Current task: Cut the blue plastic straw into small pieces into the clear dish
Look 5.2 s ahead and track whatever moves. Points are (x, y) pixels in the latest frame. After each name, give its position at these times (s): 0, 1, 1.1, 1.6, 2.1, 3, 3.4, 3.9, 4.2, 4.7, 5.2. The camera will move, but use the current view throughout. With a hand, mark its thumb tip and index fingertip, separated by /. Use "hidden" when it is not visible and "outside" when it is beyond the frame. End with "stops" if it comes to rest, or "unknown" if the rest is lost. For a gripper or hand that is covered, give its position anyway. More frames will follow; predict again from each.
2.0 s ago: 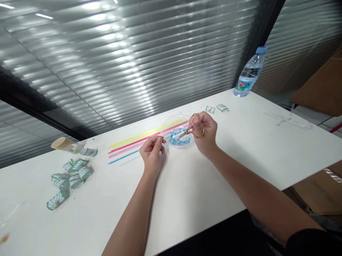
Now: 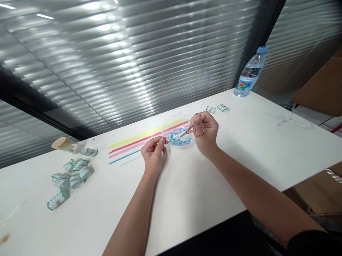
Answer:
left hand: (164, 140)/(166, 139) (164, 140)/(165, 140) (164, 139)/(166, 140) (163, 140)/(165, 138) (163, 140)/(165, 138) (164, 138)/(165, 135) stops
right hand: (195, 117)/(200, 128) (194, 119)/(197, 126) (195, 120)/(196, 125) (196, 119)/(196, 123) (194, 119)/(196, 126) (192, 118)/(196, 127) (193, 118)/(196, 127) (195, 123)/(196, 128) (193, 125)/(195, 129) (193, 126)/(195, 128) (191, 122)/(197, 131)

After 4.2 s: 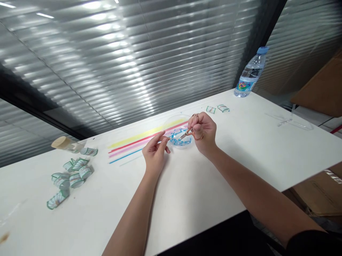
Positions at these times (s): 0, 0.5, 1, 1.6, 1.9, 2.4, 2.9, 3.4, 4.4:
small rose-gold scissors: (190, 132) (190, 131) (190, 132) (191, 131) (192, 131) (198, 131) (200, 129) (206, 125) (203, 124)
pale translucent plastic straw: (171, 137) (171, 137) (171, 137) (170, 137) (171, 193) (171, 193) hidden hidden hidden
left hand: (167, 139)/(165, 132) (167, 138)/(165, 132) (167, 139)/(165, 133) (167, 138)/(164, 133) (166, 139)/(163, 134) (147, 160)/(154, 156) (174, 204)/(178, 201) (179, 133)/(177, 137) (174, 123)/(176, 124)
right hand: (194, 125)/(195, 128) (194, 126)/(195, 128) (191, 122)/(197, 131) (189, 120)/(198, 130) (190, 120)/(200, 131) (194, 121)/(203, 132) (195, 120)/(201, 130) (207, 109)/(209, 122) (205, 110)/(208, 123)

